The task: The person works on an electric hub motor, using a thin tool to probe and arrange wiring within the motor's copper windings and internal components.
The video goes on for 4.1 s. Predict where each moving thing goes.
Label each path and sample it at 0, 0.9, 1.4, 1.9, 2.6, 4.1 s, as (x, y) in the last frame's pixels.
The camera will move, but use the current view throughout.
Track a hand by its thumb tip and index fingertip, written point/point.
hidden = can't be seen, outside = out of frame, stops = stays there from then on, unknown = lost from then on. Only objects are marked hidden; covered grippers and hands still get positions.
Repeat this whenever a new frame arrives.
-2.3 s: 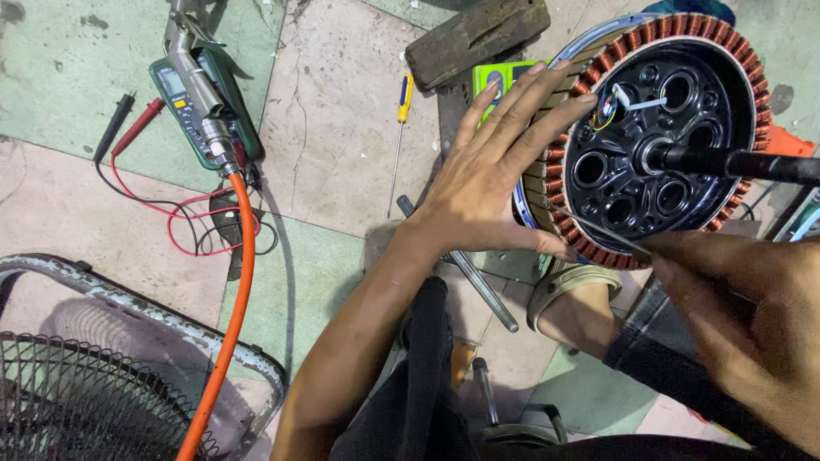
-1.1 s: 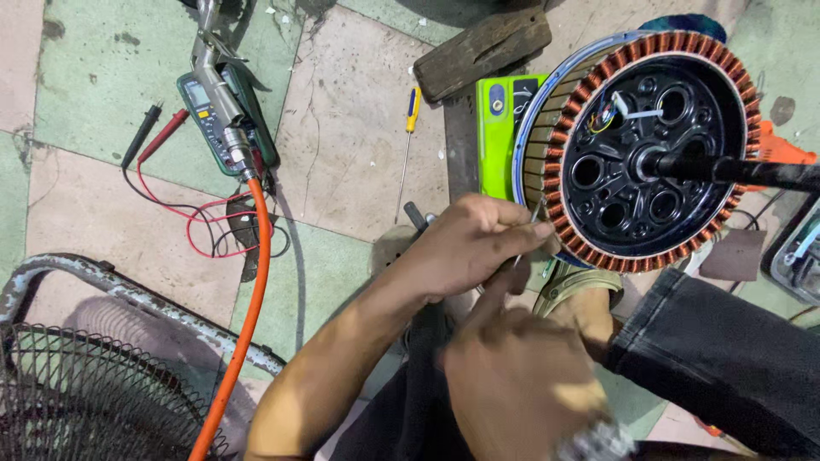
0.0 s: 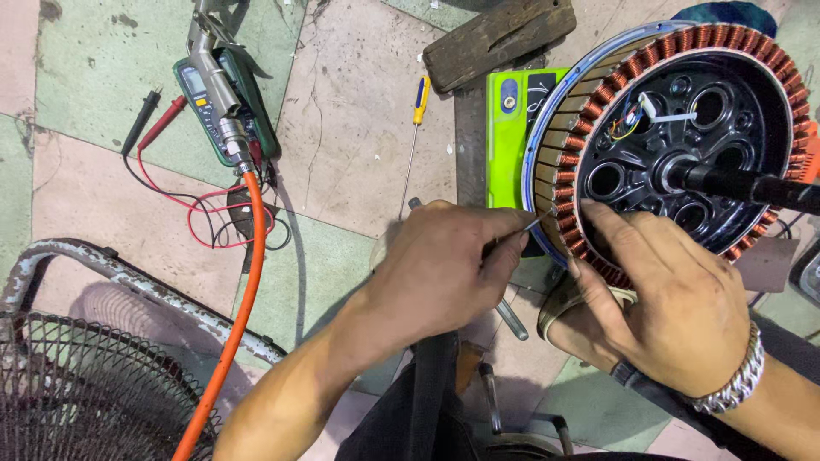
thin metal probe tool: (523, 228) (522, 209) hidden hidden (483, 161) hidden
left hand: (523, 246)/(536, 225) (516, 221)/(510, 213) (513, 257)/(499, 219) (542, 241)/(504, 227) (519, 197)/(507, 176) (538, 196)/(509, 201)
right hand: (574, 269)/(589, 209) (582, 264)/(582, 206) (575, 264)/(581, 202) (553, 247)/(579, 185) (547, 238)/(574, 184) (544, 241)/(566, 179)

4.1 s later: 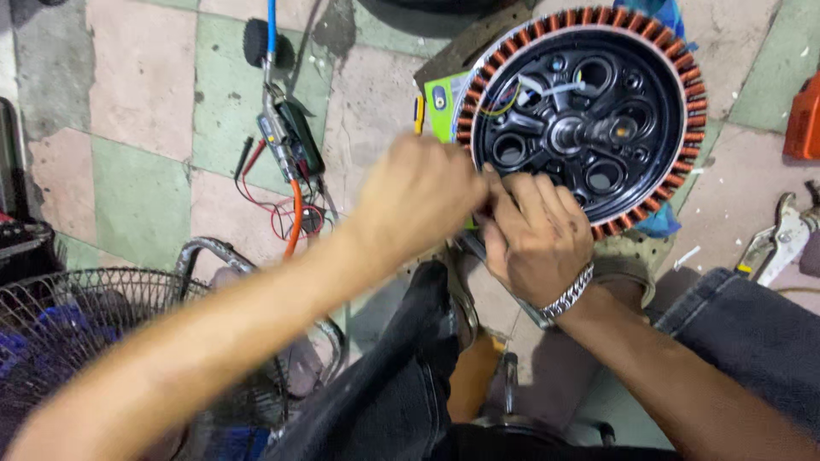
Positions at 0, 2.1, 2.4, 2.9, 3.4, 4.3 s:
metal air blow gun with blue tube and orange hose: (275, 131) (298, 96) (359, 73) (293, 250) (313, 336) (306, 324)
left hand: (473, 184)/(453, 190) (331, 109)/(307, 109) (376, 67)/(382, 76) (320, 253)/(335, 201) (345, 344)/(367, 315) (339, 318)/(347, 315)
right hand: (494, 225)/(490, 166) outside outside outside (519, 113)/(512, 106) (472, 143)/(474, 127)

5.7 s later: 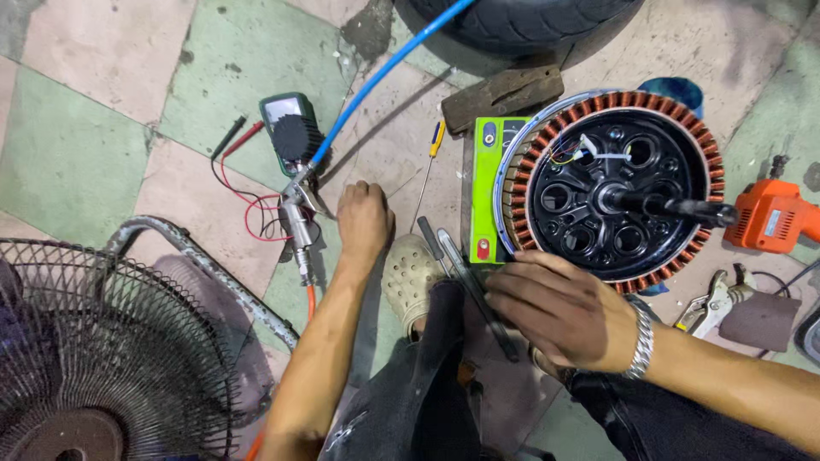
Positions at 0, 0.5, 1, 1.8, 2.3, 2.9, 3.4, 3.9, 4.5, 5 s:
thin metal probe tool: hidden (497, 279) (532, 331) (450, 249) (444, 250) (492, 233) hidden hidden (616, 339) (596, 322)
left hand: (386, 208)/(377, 193) (447, 325)/(448, 298) (496, 318)/(487, 312) (484, 239)/(480, 233) (487, 233)/(479, 244) (503, 230)/(506, 235) (493, 237)/(479, 219) (497, 218)/(490, 224) (481, 269)/(481, 270) (514, 259)/(497, 182)
right hand: (517, 327)/(489, 295) (522, 328)/(501, 272) (536, 296)/(538, 261) (522, 258)/(552, 242) (523, 251)/(548, 240) (528, 250)/(555, 244) (528, 255)/(553, 241) (529, 263)/(553, 240) (652, 387)/(659, 362) (636, 372)/(637, 341)

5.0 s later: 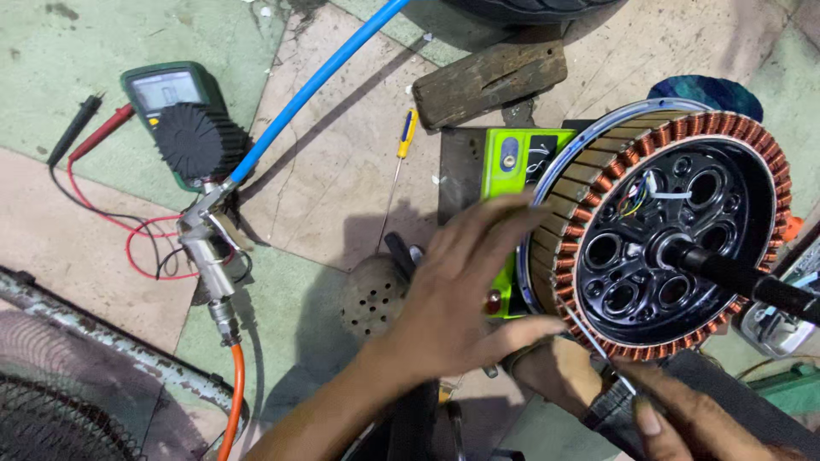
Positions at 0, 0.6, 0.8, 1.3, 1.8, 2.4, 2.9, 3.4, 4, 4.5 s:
thin metal probe tool: (598, 346) (590, 332) (587, 327) (578, 313) (575, 308) hidden hidden (566, 301) hidden hidden
metal air blow gun with blue tube and orange hose: (204, 241) (204, 241) (204, 241) (204, 241) (204, 241) (204, 241) (204, 241) (204, 241) (204, 241) (197, 200)
left hand: (557, 327)/(530, 212) (573, 352)/(562, 188) (578, 362)/(558, 191) (580, 349)/(552, 184) (579, 347)/(558, 176) (582, 340)/(544, 194) (564, 331)/(561, 236) (572, 323)/(545, 173) (483, 307)/(430, 199) (247, 188)/(151, 183)
right hand: (642, 404)/(637, 364) (652, 361)/(636, 316) (656, 320)/(627, 295) (626, 403)/(608, 345) (628, 408)/(616, 343) (579, 331)/(592, 306) (553, 370)/(585, 316) (600, 377)/(592, 322) (574, 408)/(581, 384) (412, 292)/(421, 278)

